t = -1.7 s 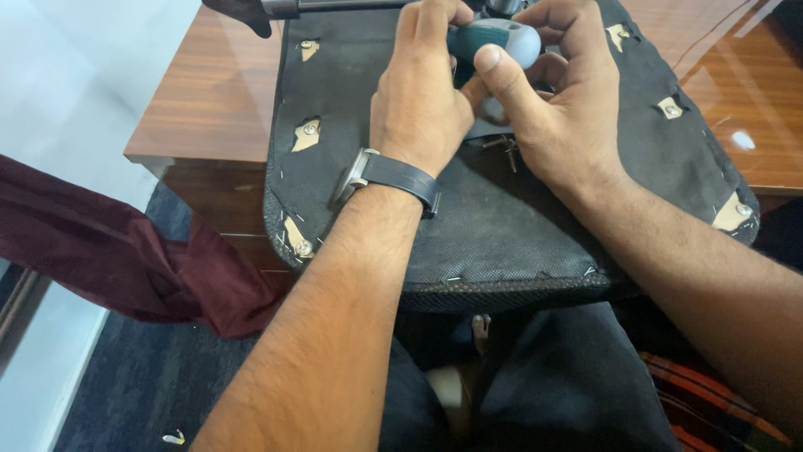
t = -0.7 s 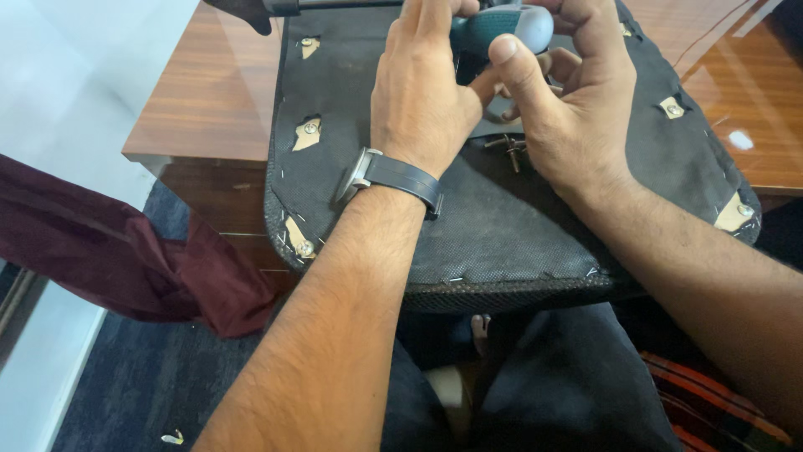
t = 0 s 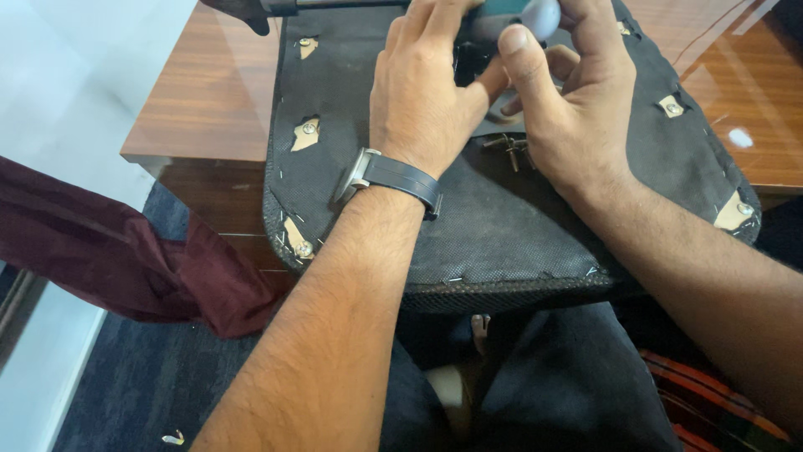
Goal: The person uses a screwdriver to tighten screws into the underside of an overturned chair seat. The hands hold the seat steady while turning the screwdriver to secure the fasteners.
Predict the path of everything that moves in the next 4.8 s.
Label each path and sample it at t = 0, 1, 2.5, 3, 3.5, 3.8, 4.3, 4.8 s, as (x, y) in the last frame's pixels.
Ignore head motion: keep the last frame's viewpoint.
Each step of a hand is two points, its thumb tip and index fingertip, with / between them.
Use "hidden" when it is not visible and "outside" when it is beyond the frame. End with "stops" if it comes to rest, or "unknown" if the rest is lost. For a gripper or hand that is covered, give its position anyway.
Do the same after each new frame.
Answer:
teal and gray screwdriver: (507, 18) (499, 14) (513, 10) (509, 12) (513, 14) (515, 18) (507, 32) (496, 32)
left hand: (515, 58)/outside (496, 45)/outside (509, 56)/outside (498, 36)/outside (507, 52)/outside (500, 61)/(479, 6) (498, 63)/outside (497, 60)/(480, 1)
right hand: (512, 44)/outside (511, 52)/(525, 3) (534, 31)/outside (537, 35)/outside (516, 47)/outside (518, 40)/outside (504, 61)/(527, 6) (500, 77)/(519, 11)

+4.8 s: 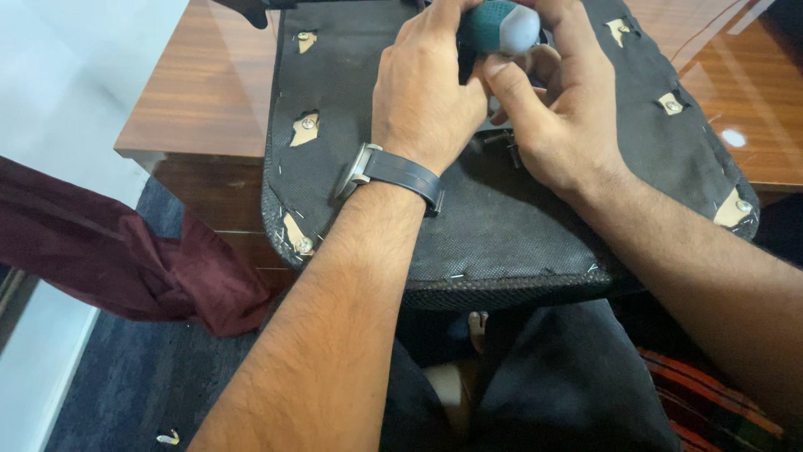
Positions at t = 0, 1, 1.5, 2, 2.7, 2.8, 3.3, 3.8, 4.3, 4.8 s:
teal and gray screwdriver: (494, 28) (498, 27) (492, 32) (495, 28) (497, 13) (505, 15) (507, 15) (521, 19) (530, 11) (536, 15)
left hand: (496, 55)/outside (492, 62)/outside (483, 66)/outside (490, 73)/outside (491, 55)/outside (495, 57)/outside (511, 50)/outside (518, 55)/outside stops
right hand: (499, 72)/(518, 6) (501, 71)/(518, 16) (486, 68)/(515, 9) (487, 53)/(522, 9) (493, 69)/outside (494, 67)/outside (511, 41)/outside (536, 33)/outside (539, 55)/(610, 0) (532, 50)/(570, 6)

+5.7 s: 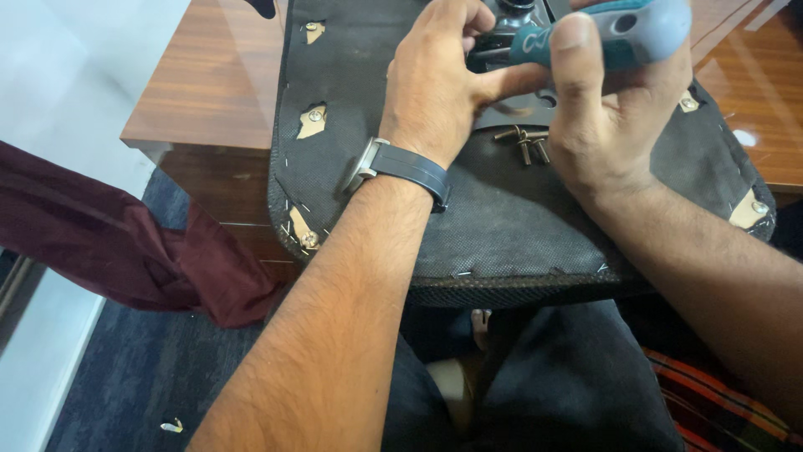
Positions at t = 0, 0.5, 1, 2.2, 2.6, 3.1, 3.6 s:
teal and gray screwdriver: (565, 40) (550, 62) (531, 66) (533, 71) (531, 80) stops
left hand: (546, 78)/(487, 24) (520, 84)/(497, 37) (495, 69)/(508, 17) (505, 84)/(508, 24) (503, 82)/(521, 28) (508, 92)/(524, 22) (507, 102)/(532, 35)
right hand: (570, 45)/(584, 34) (520, 53)/(539, 51) (475, 89)/(523, 31) (519, 105)/(542, 34) (517, 112)/(537, 40) (515, 122)/(540, 34) (509, 113)/(534, 32)

